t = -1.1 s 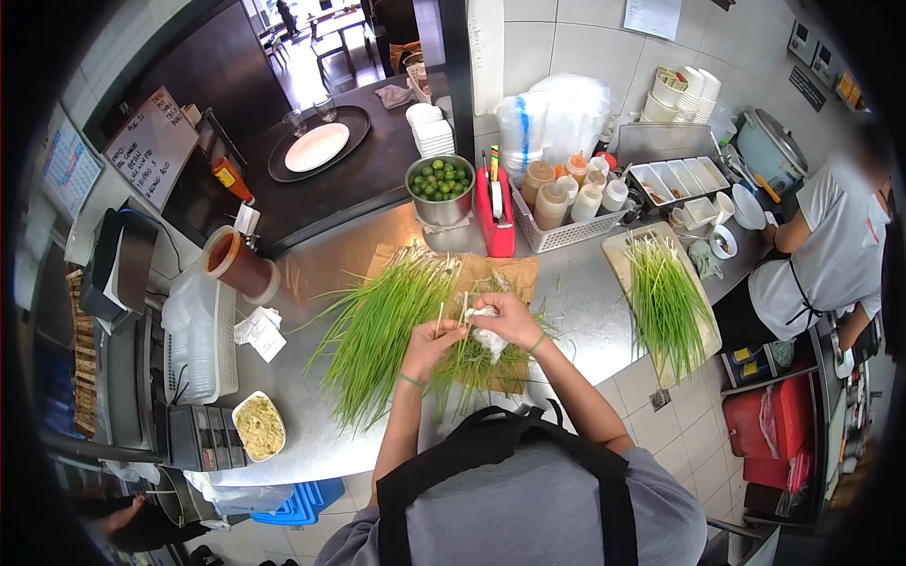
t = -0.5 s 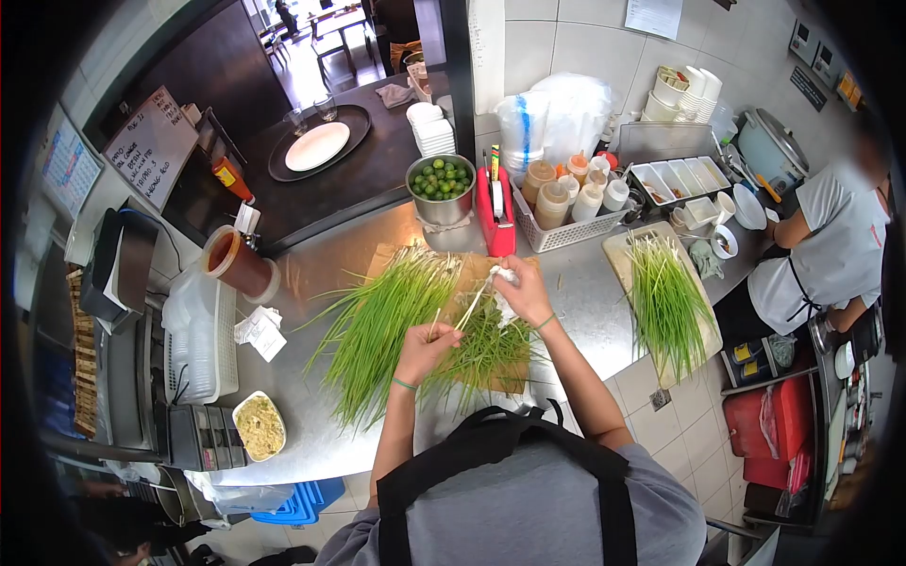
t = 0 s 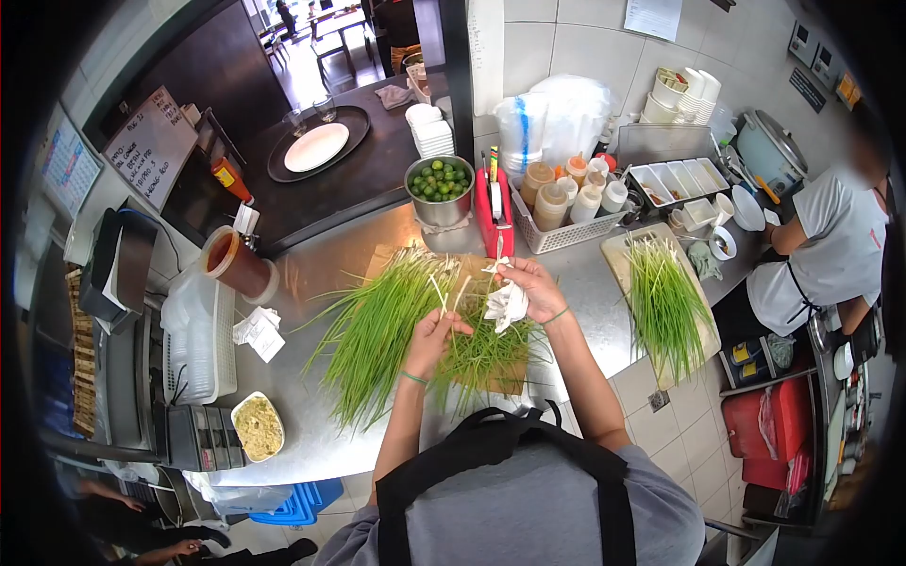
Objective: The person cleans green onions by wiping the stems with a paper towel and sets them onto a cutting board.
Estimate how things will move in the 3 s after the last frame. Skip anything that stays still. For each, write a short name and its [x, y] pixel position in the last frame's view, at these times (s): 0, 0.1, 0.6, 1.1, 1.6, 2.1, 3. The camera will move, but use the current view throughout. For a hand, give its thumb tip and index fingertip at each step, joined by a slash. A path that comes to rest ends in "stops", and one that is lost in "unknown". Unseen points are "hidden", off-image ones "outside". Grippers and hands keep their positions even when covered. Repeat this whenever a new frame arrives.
small bunch of green onions: [450, 314] [437, 313] [437, 297] [443, 291] [433, 282] [465, 258] [679, 209]
crumpled white paper towel: [505, 301] [505, 307] [493, 332] [488, 331] [499, 317] [509, 352] hidden
left hand: [450, 314]/[458, 318] [441, 309]/[451, 312] [441, 291]/[452, 292] [451, 288]/[461, 288] [429, 270]/[440, 270] [466, 241]/[476, 243] [685, 183]/[685, 187]
right hand: [500, 273]/[495, 269] [497, 285]/[494, 274] [476, 296]/[472, 301] [466, 304]/[470, 302] [487, 319]/[488, 304] [483, 321]/[487, 328] [515, 312]/[512, 290]

